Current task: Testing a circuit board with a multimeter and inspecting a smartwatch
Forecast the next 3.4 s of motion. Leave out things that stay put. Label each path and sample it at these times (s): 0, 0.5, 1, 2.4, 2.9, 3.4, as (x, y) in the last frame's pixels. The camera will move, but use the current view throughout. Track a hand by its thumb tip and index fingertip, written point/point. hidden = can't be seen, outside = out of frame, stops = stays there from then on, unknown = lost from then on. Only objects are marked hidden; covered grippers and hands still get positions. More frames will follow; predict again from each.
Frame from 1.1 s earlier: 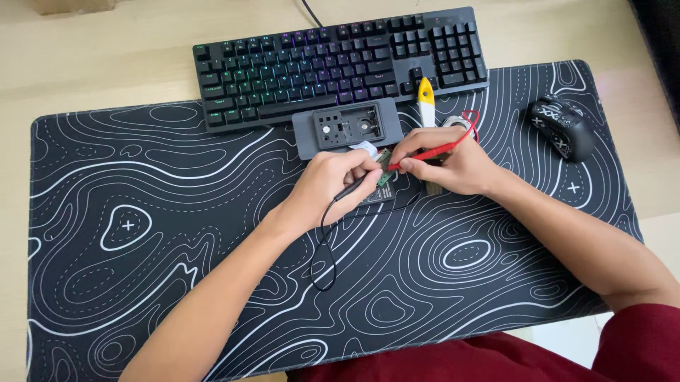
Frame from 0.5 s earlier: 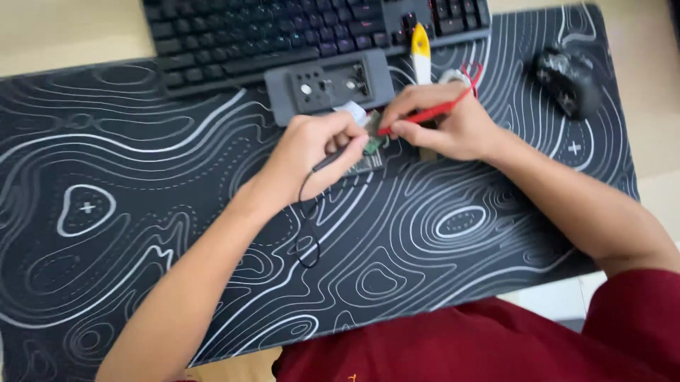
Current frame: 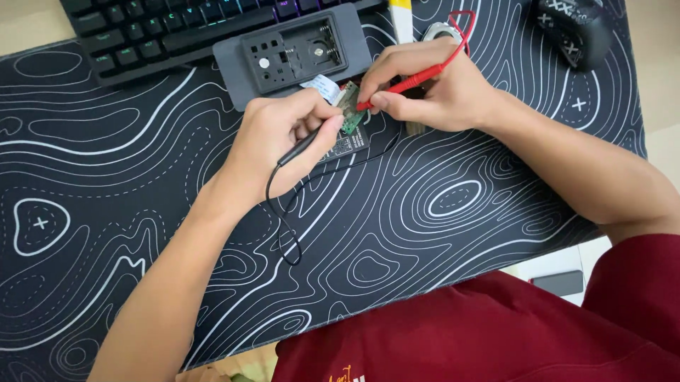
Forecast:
red multimeter probe: (404, 85) (407, 78) (405, 77) (406, 73) (410, 74) (442, 117)
black multimeter probe: (301, 145) (301, 147) (304, 149) (300, 149) (301, 149) (318, 190)
left hand: (336, 120)/(329, 136) (336, 121)/(332, 134) (338, 119)/(333, 132) (335, 123)/(328, 139) (338, 126)/(334, 134) (344, 167)/(361, 150)
right hand: (368, 104)/(362, 101) (370, 90)/(363, 90) (368, 86)/(365, 87) (366, 83)/(362, 86) (371, 88)/(364, 84) (395, 141)/(388, 123)

